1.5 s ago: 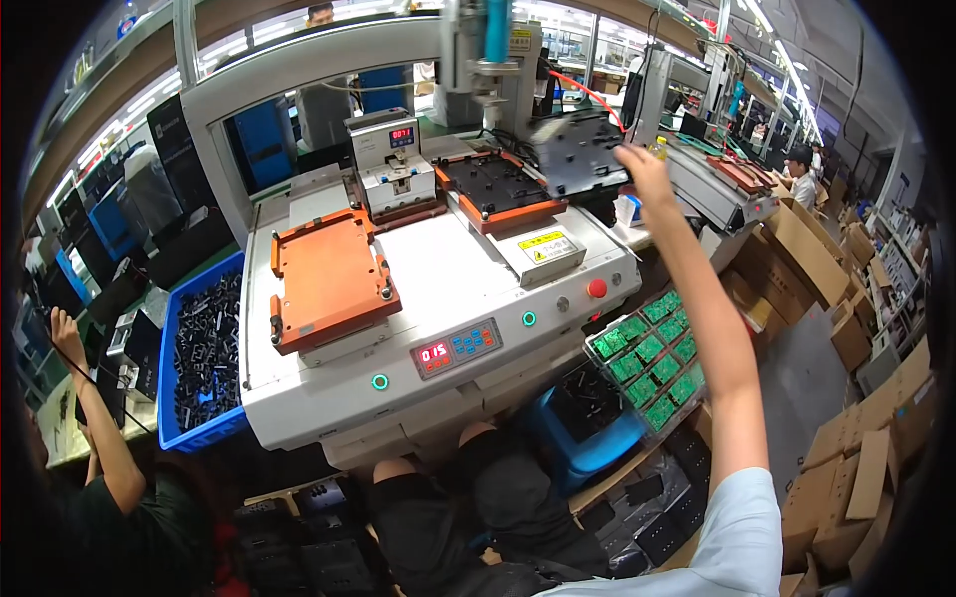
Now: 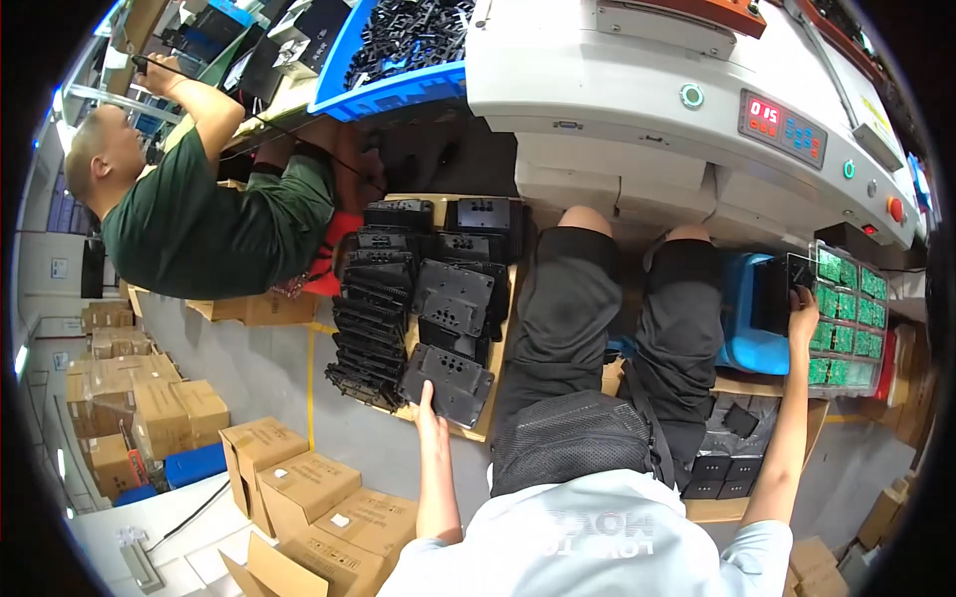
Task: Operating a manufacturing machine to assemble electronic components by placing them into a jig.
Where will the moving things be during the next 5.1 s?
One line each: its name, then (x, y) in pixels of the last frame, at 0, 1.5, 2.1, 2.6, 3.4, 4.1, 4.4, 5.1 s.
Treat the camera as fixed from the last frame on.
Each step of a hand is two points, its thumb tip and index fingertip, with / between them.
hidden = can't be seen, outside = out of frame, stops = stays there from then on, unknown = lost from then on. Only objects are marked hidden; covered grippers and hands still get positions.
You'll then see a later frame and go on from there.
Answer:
black ribbed housing panel: (447, 384) (675, 315) (675, 312) (629, 308) (439, 401) (483, 405) stops
small black plastic insert: hidden (667, 309) (676, 319) (648, 312) hidden hidden hidden hidden
left hand: (429, 381)/(421, 373) (599, 348)/(593, 333) (603, 360)/(602, 333) (575, 353)/(579, 324) (445, 420)/(451, 412) (432, 359)/(431, 365) (427, 338)/(427, 361) (434, 337)/(439, 349)
right hand: (797, 293)/(802, 286) (671, 323)/(675, 315) (664, 330)/(682, 311) (643, 326)/(646, 300) (754, 284)/(755, 271) (801, 304)/(814, 304) (786, 295)/(810, 284) (804, 298)/(811, 296)

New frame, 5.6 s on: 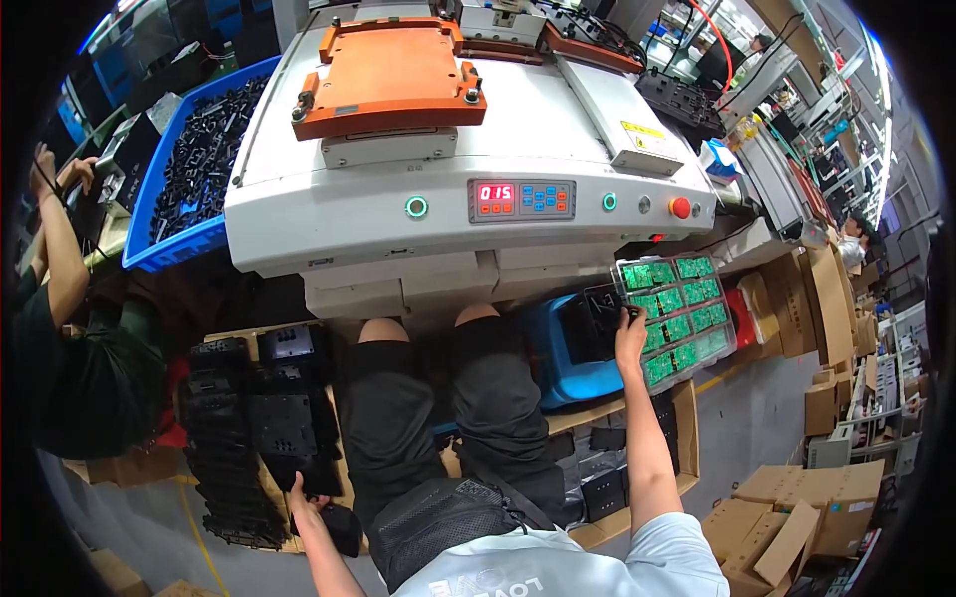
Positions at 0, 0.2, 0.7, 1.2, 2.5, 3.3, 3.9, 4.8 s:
black ribbed housing panel: (303, 472) (304, 468) (303, 467) (308, 492) (377, 413) (464, 401) (551, 389) (567, 375)
small black plastic insert: hidden hidden hidden (627, 321) (439, 386) (476, 398) (457, 395) (488, 404)
left hand: (295, 469)/(305, 488) (301, 466)/(308, 478) (308, 469)/(322, 482) (314, 505)/(318, 496) (372, 449)/(349, 430) (403, 451)/(371, 428) (414, 431)/(407, 405) (452, 446)/(424, 403)
right hand: (625, 310)/(632, 307) (627, 313)/(636, 304) (626, 315)/(634, 308) (633, 311)/(636, 307) (435, 396)/(438, 381) (460, 398)/(470, 386) (639, 343)/(643, 339) (549, 458)/(568, 459)

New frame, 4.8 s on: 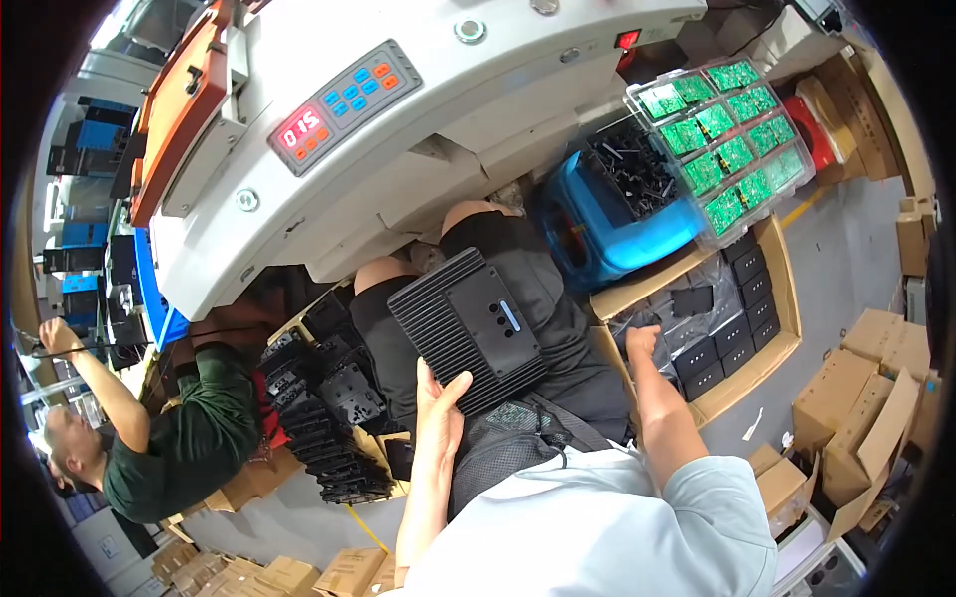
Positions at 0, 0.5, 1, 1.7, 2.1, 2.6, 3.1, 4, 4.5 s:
black ribbed housing panel: (468, 330) (461, 324) (471, 341) (469, 328) (447, 338) (248, 320) (70, 208) (154, 109) (171, 110)
black cover plate: (644, 319) (619, 321) (476, 379) (493, 320) (463, 342) hidden hidden hidden hidden
left hand: (473, 377)/(440, 334) (431, 356)/(421, 325) (444, 373)/(438, 337) (464, 378)/(437, 337) (412, 383)/(409, 338) (346, 382)/(380, 351) (397, 344)/(411, 312) stops
right hand: (636, 333)/(657, 331) (637, 313)/(625, 296) (456, 365)/(424, 305) (477, 336)/(503, 253) (507, 338)/(457, 323) (377, 204)/(389, 182) outside outside outside

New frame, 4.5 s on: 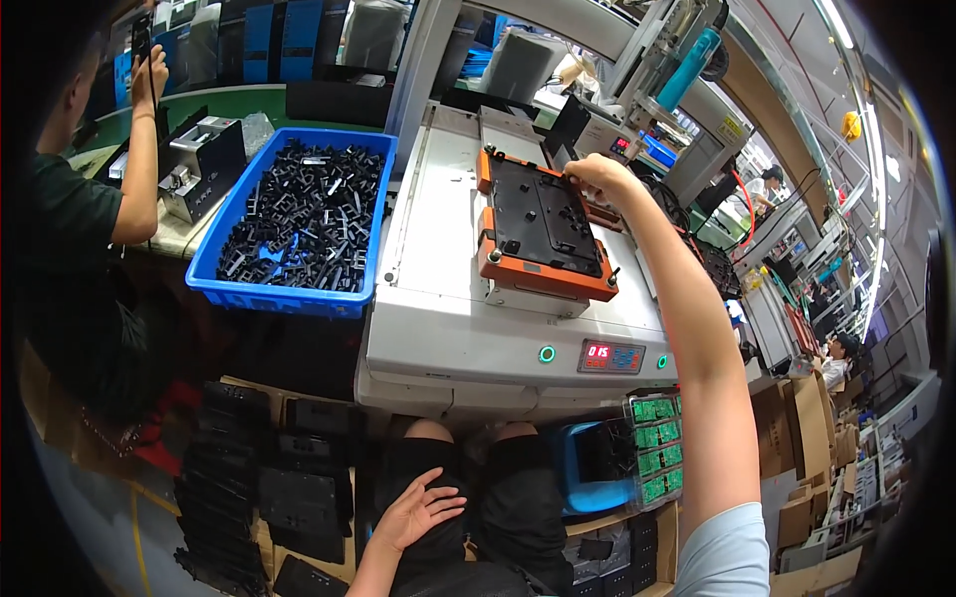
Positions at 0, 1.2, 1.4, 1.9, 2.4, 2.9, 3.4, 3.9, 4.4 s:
black ribbed housing panel: (300, 498) (300, 498) (300, 498) (281, 493) (323, 501) (500, 522) (494, 544) (467, 507) (484, 509)
small black plastic insert: hidden hidden hidden hidden hidden (631, 459) (625, 462) (509, 492) (506, 494)
left hand: (419, 486)/(439, 473) (365, 502)/(375, 488) (307, 523)/(302, 519) (275, 506)/(277, 505) (312, 539)/(305, 507) (441, 532)/(477, 503) (494, 522)/(528, 508) (437, 501)/(421, 479) (463, 516)/(441, 488)
right hand: (566, 174)/(573, 184) (601, 324)/(610, 290) (566, 451)/(562, 441) (622, 467)/(623, 460) (621, 461)/(625, 456) (623, 461)/(629, 460) (630, 459)/(630, 455) (519, 504)/(517, 485) (506, 504)/(515, 481)

